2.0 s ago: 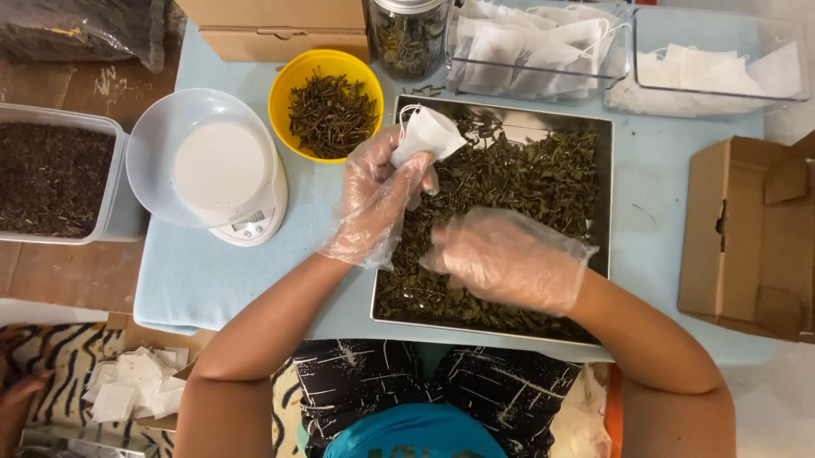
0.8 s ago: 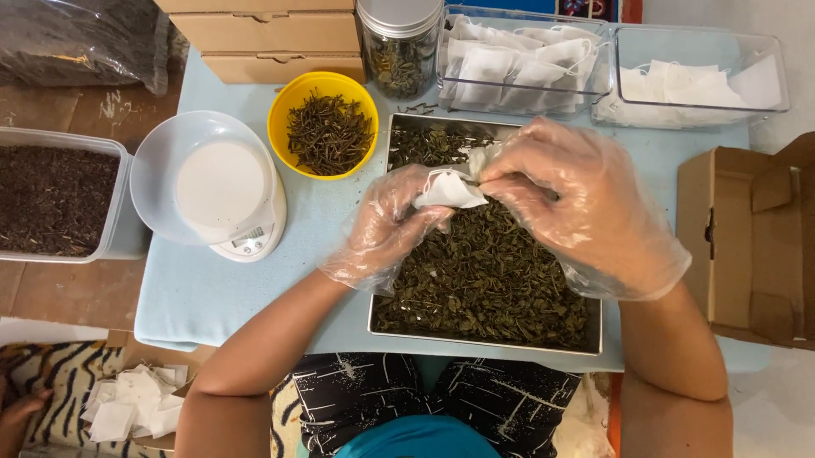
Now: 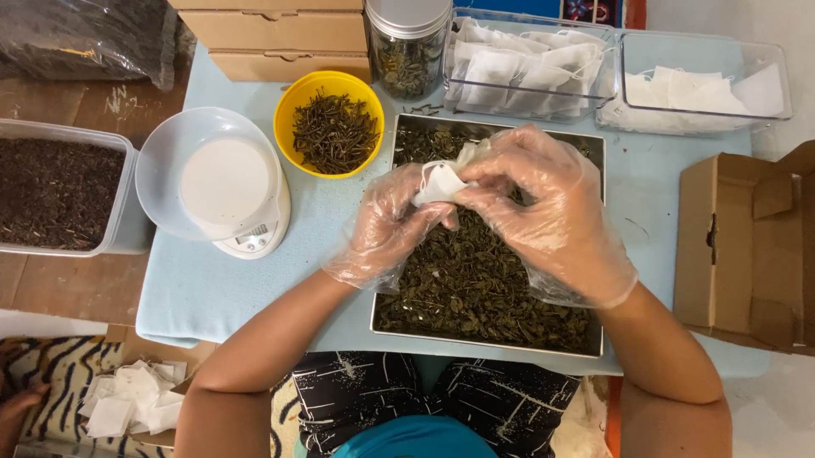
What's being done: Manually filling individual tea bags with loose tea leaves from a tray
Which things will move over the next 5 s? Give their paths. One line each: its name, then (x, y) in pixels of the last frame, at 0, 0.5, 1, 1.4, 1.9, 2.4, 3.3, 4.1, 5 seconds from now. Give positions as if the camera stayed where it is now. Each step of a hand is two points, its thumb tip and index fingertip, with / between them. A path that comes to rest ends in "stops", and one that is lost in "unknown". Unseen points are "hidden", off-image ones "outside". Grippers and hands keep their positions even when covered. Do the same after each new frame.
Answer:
white drawstring tea bag: (441, 183) (451, 187) (439, 196) (452, 172) (447, 179) (443, 182) (452, 185) (234, 170) (168, 175)
left hand: (451, 209)/(457, 195) (446, 201)/(449, 183) (434, 195)/(443, 195) (451, 204)/(456, 178) (451, 205)/(456, 187) (445, 199)/(449, 192) (450, 189)/(447, 178) (448, 212)/(454, 204) (390, 159)/(417, 163)
right hand: (456, 196)/(465, 174) (482, 175)/(473, 169) (470, 199)/(458, 200) (462, 184)/(476, 166) (456, 187)/(462, 172) (457, 192)/(461, 181) (481, 174)/(480, 176) (240, 149)/(251, 157) (331, 117)/(323, 79)

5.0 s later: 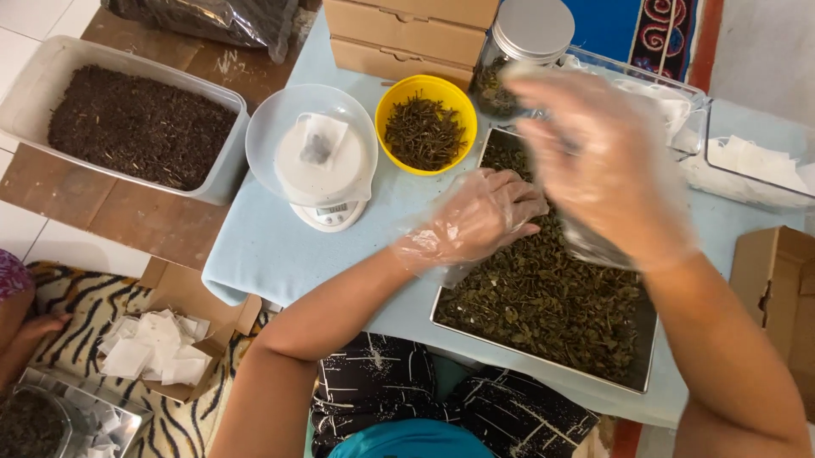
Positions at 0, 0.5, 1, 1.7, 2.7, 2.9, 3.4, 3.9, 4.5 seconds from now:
white drawstring tea bag: (318, 140) (318, 140) (318, 140) (313, 149) (592, 94) (653, 97) (591, 96) hidden hidden
left hand: (489, 170)/(519, 178) (540, 223)/(544, 217) (540, 224)/(545, 219) (508, 240)/(527, 217) (528, 211)/(533, 213) (533, 211)/(536, 213) (539, 210)/(540, 209) (543, 196)/(562, 189) (547, 198)/(564, 192)
right hand: (513, 120)/(510, 87) (598, 140)/(594, 115) (568, 139)/(563, 118) (342, 121)/(332, 123) (624, 61)/(618, 53) (685, 61)/(665, 69) (610, 90)/(595, 96) (782, 120)/(797, 139) (746, 171)/(791, 171)

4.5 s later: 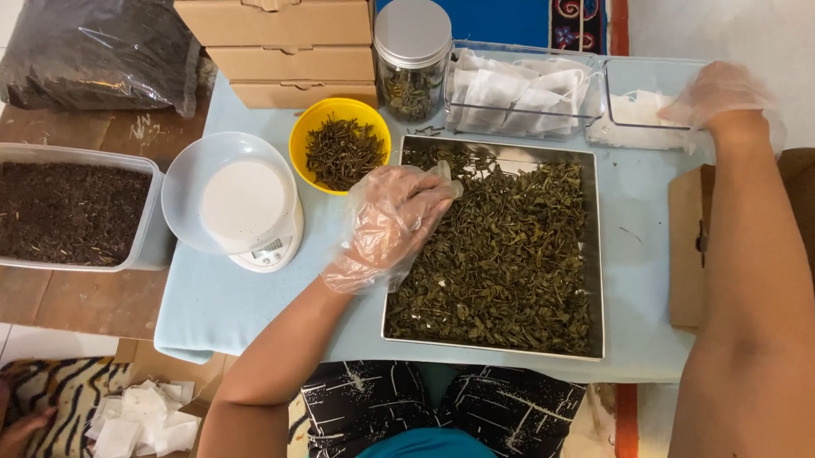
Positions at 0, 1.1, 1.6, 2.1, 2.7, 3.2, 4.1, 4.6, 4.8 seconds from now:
white drawstring tea bag: hidden (720, 62) (599, 133) (462, 220) (465, 225) (453, 200) (447, 191) (448, 200) (465, 201)
left hand: (445, 196)/(453, 188) (450, 201)/(459, 197) (458, 206)/(459, 175) (453, 210)/(459, 203) (456, 205)/(453, 188) (478, 243)/(457, 227) (445, 209)/(441, 215) (458, 222)/(447, 222) (477, 241)/(457, 191)
right hand: (659, 119)/(700, 110) (762, 55)/(752, 63) (640, 124)/(631, 125) (505, 174)/(496, 177) (474, 234)/(477, 226) (473, 220)/(475, 215) (485, 214)/(470, 223) (482, 224)/(464, 224) (479, 224)/(472, 222)

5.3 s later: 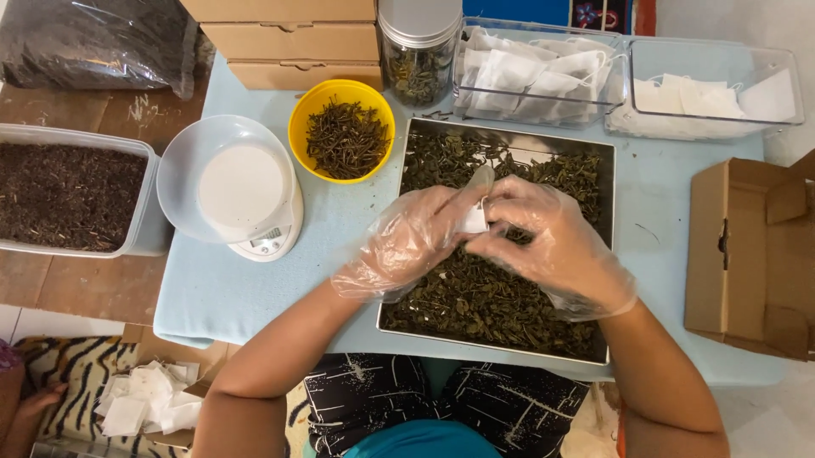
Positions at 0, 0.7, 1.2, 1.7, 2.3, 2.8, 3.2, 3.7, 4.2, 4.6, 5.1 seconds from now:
white drawstring tea bag: (474, 216) (460, 197) (452, 194) (452, 193) (440, 182) (438, 181) (432, 179) (437, 180) (439, 182) (439, 182) (447, 188)
left hand: (488, 230)/(475, 197) (471, 202)/(477, 184) (451, 195)/(453, 183) (459, 191)/(462, 181) (439, 186)/(440, 174) (436, 185)/(437, 172) (433, 182)/(432, 166) (435, 187)/(431, 170) (442, 187)/(438, 171) (440, 194)/(446, 165) (446, 197)/(449, 172)
right hand: (475, 240)/(483, 232) (535, 175)/(513, 165) (520, 240)/(517, 227) (488, 223)/(485, 215) (490, 215)/(474, 210) (483, 222)/(472, 227) (486, 187)/(486, 172) (551, 219)/(527, 171) (495, 221)/(483, 190) (509, 215)/(484, 197) (514, 190)/(506, 184)

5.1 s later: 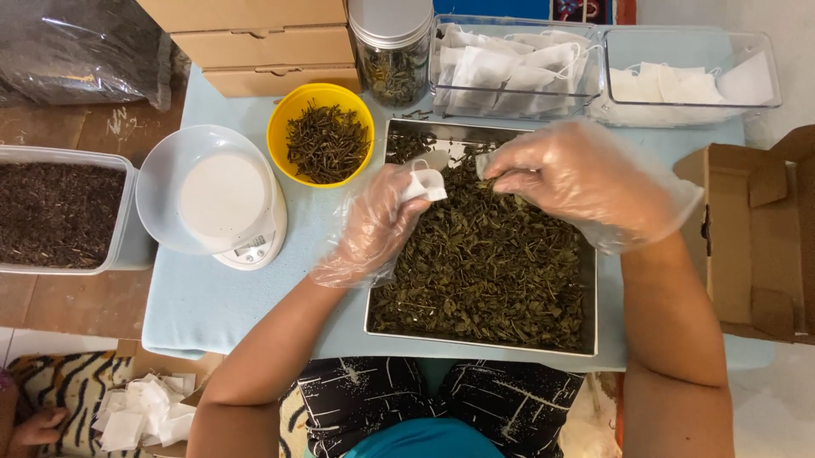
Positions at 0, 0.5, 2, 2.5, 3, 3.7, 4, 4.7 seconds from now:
white drawstring tea bag: (425, 186) (442, 197) (430, 192) (429, 202) (429, 194) (429, 189) (432, 193) (444, 198)
pinch of dried green tea leaves: (492, 183) (484, 180) (438, 188) hidden hidden hidden hidden hidden
left hand: (425, 195)/(427, 170) (449, 211)/(454, 178) (436, 202)/(433, 172) (437, 212)/(434, 182) (456, 224)/(436, 169) (435, 196)/(434, 176) (434, 198)/(434, 179) (447, 195)/(442, 176)
right hand: (492, 185)/(484, 179) (493, 181)/(486, 171) (451, 194)/(455, 172) (460, 199)/(442, 191) (457, 199)/(448, 198) (524, 179)/(512, 174) (501, 193)/(493, 187) (486, 192)/(491, 185)

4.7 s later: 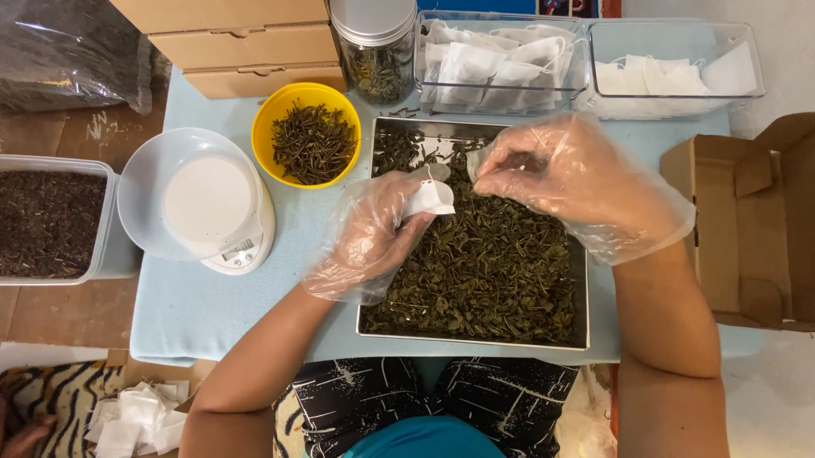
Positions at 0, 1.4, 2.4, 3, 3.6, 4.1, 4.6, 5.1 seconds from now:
white drawstring tea bag: (430, 198) (393, 204) (436, 205) (396, 177) stops
left hand: (433, 196)/(427, 177) (432, 206)/(423, 201) (443, 222)/(444, 170) (417, 173)/(417, 163) (412, 174)/(410, 163) stops
right hand: (471, 191)/(477, 184) (462, 164)/(467, 169) (479, 187)/(472, 184) (483, 179)/(470, 179) (484, 205)/(473, 205) (494, 193)/(479, 189) (471, 219)/(467, 212) (470, 213)/(460, 209)

